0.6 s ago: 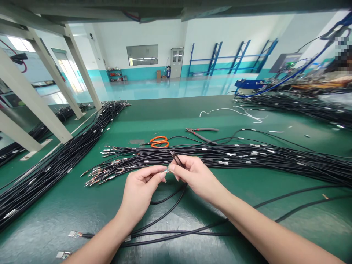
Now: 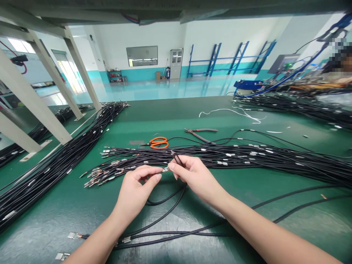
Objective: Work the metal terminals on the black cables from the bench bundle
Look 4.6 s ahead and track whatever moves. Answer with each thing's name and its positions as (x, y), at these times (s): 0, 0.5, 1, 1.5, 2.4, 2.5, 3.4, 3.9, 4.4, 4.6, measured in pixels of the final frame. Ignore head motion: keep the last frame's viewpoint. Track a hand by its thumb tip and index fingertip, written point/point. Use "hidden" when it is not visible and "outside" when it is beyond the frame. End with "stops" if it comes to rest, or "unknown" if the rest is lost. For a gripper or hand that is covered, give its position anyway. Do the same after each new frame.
dark metal tweezers: (179, 161) (178, 159) (159, 198) (159, 195) (185, 158) (184, 159) (176, 165) (180, 166) (178, 163) (178, 162)
black cable with metal terminal: (163, 202) (158, 206) (137, 207) (154, 216) (153, 210) stops
black cable with metal terminal: hidden hidden hidden hidden (153, 198) (157, 202) (158, 199) (163, 196) (161, 198) (161, 198)
left hand: (161, 175)/(164, 170) (153, 172)/(152, 161) (112, 211)/(115, 208) (135, 228)/(144, 224) (156, 163)/(158, 177) (167, 172)/(166, 188) (163, 174)/(163, 172) (166, 177)/(169, 181) (166, 177)/(168, 184) (165, 177)/(167, 185)
right hand: (169, 164)/(177, 175) (169, 162)/(174, 173) (159, 199)/(157, 204) (157, 194)/(154, 194) (171, 160)/(170, 162) (171, 161)/(170, 163) (168, 167)/(165, 168) (170, 165)/(181, 175) (170, 167)/(177, 177) (168, 167)/(177, 177)

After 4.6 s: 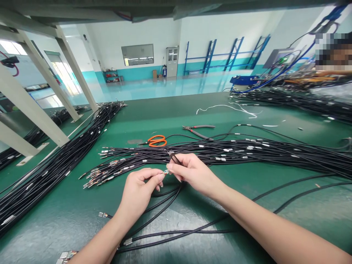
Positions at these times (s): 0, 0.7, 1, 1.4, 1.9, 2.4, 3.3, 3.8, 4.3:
dark metal tweezers: (176, 159) (175, 161) (175, 161) (164, 183) (161, 189) (158, 198) hidden hidden hidden
black cable with metal terminal: (160, 195) (160, 196) (161, 195) (144, 181) (136, 195) (152, 213) hidden hidden hidden
left hand: (164, 175)/(166, 182) (163, 176)/(164, 184) (164, 176)/(166, 184) (138, 161)/(138, 163) (114, 191)/(107, 182) (146, 217)/(150, 211) (162, 225)/(155, 228) (154, 226)/(157, 216) (149, 211)/(152, 209)
right hand: (167, 164)/(175, 173) (166, 164)/(177, 174) (164, 165)/(175, 174) (162, 183)/(157, 182) (162, 189)/(159, 194) (160, 195)/(158, 196) (177, 146)/(174, 148) (148, 162)/(145, 162) (148, 162)/(146, 162)

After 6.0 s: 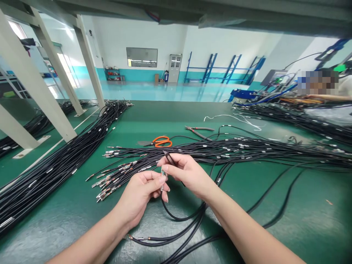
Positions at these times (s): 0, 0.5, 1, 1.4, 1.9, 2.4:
black cable with metal terminal: (176, 219) (173, 213) (176, 219) (175, 217) (173, 213) (172, 212)
left hand: (168, 176)/(169, 187) (167, 178)/(164, 179) (169, 180)/(170, 189) (168, 179)/(168, 188) (165, 177)/(166, 183) (165, 179)/(165, 182)
right hand: (163, 166)/(163, 168) (163, 167)/(165, 170) (164, 166)/(172, 174) stops

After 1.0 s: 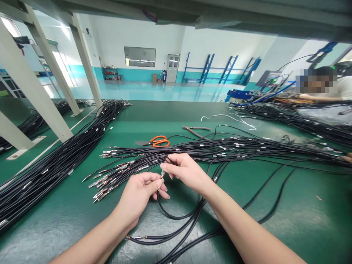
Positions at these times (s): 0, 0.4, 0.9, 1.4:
black cable with metal terminal: (173, 217) (172, 215) (169, 211) (168, 210)
left hand: (166, 179)/(167, 187) (164, 178)/(165, 187) (162, 176)/(163, 182) (162, 178)/(162, 181)

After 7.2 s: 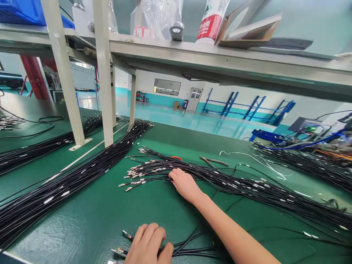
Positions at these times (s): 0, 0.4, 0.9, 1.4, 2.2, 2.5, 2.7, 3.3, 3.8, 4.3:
black cable with metal terminal: (157, 179) (165, 178) (172, 209) (171, 215) (174, 212) stops
left hand: (167, 244)/(168, 246) (149, 194)/(150, 197) (169, 173)/(169, 183) (182, 200)/(180, 208) (180, 195)/(181, 193) (180, 194)/(182, 196) (179, 194)/(181, 195) (178, 193)/(179, 192) (177, 192)/(179, 191) (177, 192)/(177, 194)
right hand: (174, 179)/(171, 180) (188, 184)/(183, 185) (187, 190)/(185, 190) (183, 185)/(182, 193) (184, 187)/(186, 196) stops

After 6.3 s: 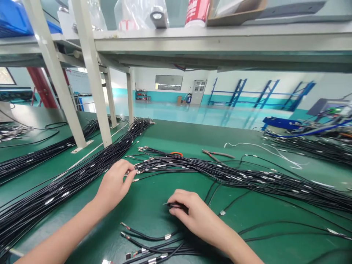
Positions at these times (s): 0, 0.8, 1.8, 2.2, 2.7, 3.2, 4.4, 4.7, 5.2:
dark metal tweezers: (176, 206) (188, 184) (188, 183) (187, 183) (188, 183) (188, 182) (186, 185) (186, 189) (182, 189)
black cable with metal terminal: (151, 170) (175, 186) (175, 190) (174, 189) (174, 188) (174, 188) (174, 182) stops
left hand: (135, 171)/(134, 175) (176, 187)/(178, 188) (176, 189)/(175, 193) (175, 188)/(177, 185) (174, 189)/(176, 189) (174, 189)/(175, 189) (175, 185)/(175, 190) (176, 186)/(177, 189) (176, 188)/(177, 192)
right hand: (172, 207)/(170, 211) (179, 185)/(181, 193) (181, 186)/(185, 197) (180, 186)/(185, 197) (180, 185)/(185, 197) (181, 184)/(185, 196) (183, 183)/(177, 183) (183, 186)/(178, 176) (182, 188)/(177, 178)

